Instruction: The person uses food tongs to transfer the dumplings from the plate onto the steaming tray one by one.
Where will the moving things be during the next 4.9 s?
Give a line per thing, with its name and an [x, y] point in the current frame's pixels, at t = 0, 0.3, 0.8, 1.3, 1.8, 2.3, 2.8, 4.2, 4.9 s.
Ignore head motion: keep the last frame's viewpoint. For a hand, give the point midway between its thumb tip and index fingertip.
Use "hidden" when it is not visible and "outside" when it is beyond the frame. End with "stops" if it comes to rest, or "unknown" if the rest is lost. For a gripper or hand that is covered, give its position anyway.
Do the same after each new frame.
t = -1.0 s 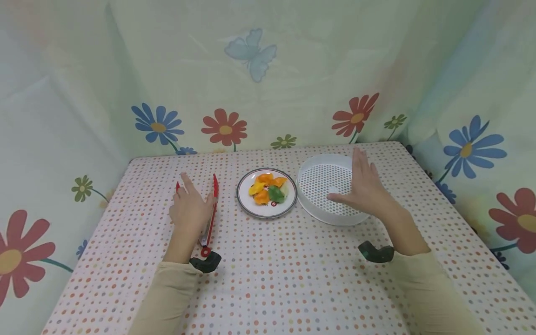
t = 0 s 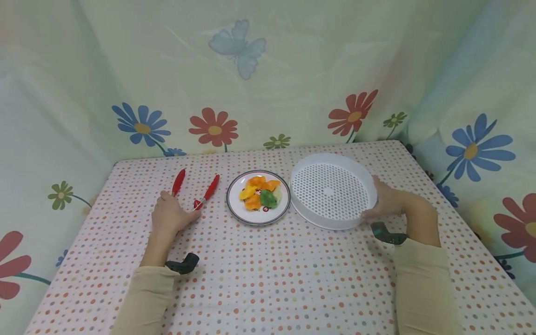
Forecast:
red-tipped food tongs: [186, 203] [177, 198] [190, 189] [201, 199] [205, 203] [213, 206] [219, 206] [219, 212] [235, 201]
orange dumpling: [253, 202] [253, 202] [253, 202] [253, 202] [253, 202] [253, 202] [253, 202] [248, 205] [266, 188]
left hand: [194, 204] [190, 199] [204, 190] [212, 200] [221, 206] [229, 211] [234, 211] [229, 216] [240, 201]

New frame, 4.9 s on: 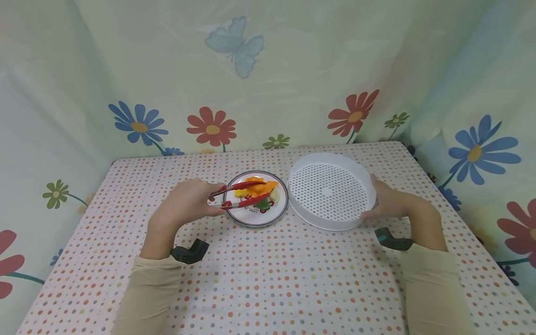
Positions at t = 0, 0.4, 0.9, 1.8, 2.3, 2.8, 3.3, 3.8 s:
red-tipped food tongs: [228, 197] [266, 185] [305, 180] [328, 187] [327, 186] [323, 183] [280, 148] [240, 172]
orange dumpling: [264, 188] [293, 182] [330, 174] [351, 184] stops
left hand: [237, 201] [273, 190] [314, 184] [340, 192] [339, 191] [333, 185] [289, 151] [248, 172]

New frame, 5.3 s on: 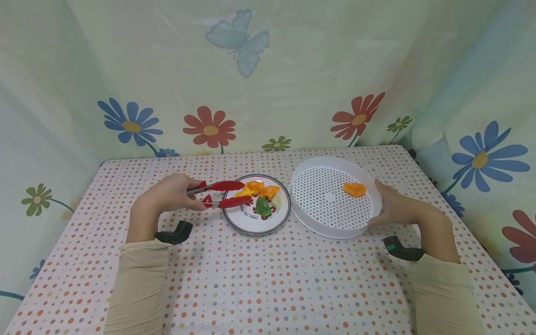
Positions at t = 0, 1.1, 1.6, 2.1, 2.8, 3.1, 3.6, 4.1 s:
red-tipped food tongs: [205, 196] [209, 196] [217, 194] [217, 195] [248, 188] [295, 190] [331, 195] [332, 196]
yellow dumpling: [244, 193] [244, 193] [245, 191] [245, 193] [279, 188] [327, 191] [357, 196] [355, 194]
left hand: [215, 197] [217, 198] [223, 196] [223, 198] [257, 192] [304, 191] [339, 199] [341, 202]

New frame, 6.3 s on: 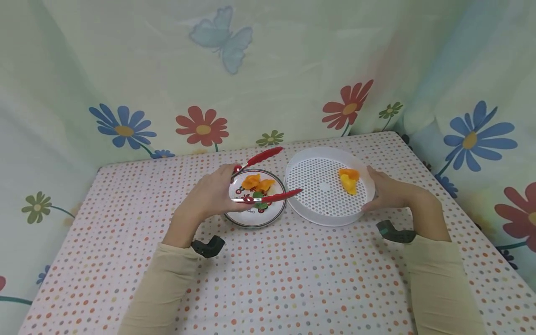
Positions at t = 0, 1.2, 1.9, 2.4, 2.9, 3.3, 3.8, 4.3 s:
red-tipped food tongs: [248, 184] [216, 190] [216, 190] [214, 188] [216, 186] [218, 183] [231, 178] [260, 170]
orange dumpling: [251, 181] [251, 181] [251, 181] [248, 179] [249, 175] [253, 171] [269, 167] [295, 158]
left hand: [255, 187] [225, 192] [225, 192] [224, 191] [223, 188] [226, 187] [240, 184] [269, 175]

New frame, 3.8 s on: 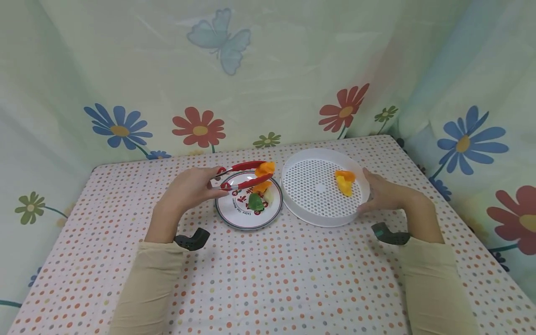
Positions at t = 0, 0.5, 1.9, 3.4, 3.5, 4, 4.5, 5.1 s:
red-tipped food tongs: [228, 180] [257, 172] [293, 167] [305, 168] [305, 168] [305, 168] [306, 168] [308, 173]
orange dumpling: [265, 169] [292, 160] [321, 159] [330, 163] stops
left hand: [237, 185] [266, 177] [302, 173] [314, 178] [314, 178] [315, 179] [315, 179] [319, 184]

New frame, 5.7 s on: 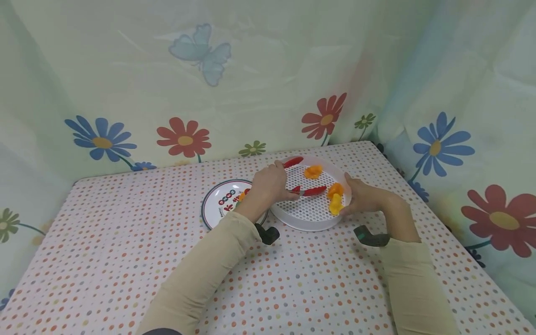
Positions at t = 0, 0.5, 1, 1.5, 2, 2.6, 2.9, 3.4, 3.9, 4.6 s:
red-tipped food tongs: [289, 180] [275, 180] [257, 183] [231, 179] [213, 190] [210, 194] [208, 198] [213, 198] [216, 200] [213, 196]
left hand: [300, 180] [284, 182] [266, 185] [242, 179] [225, 189] [221, 195] [219, 199] [225, 206] [227, 209] [223, 199]

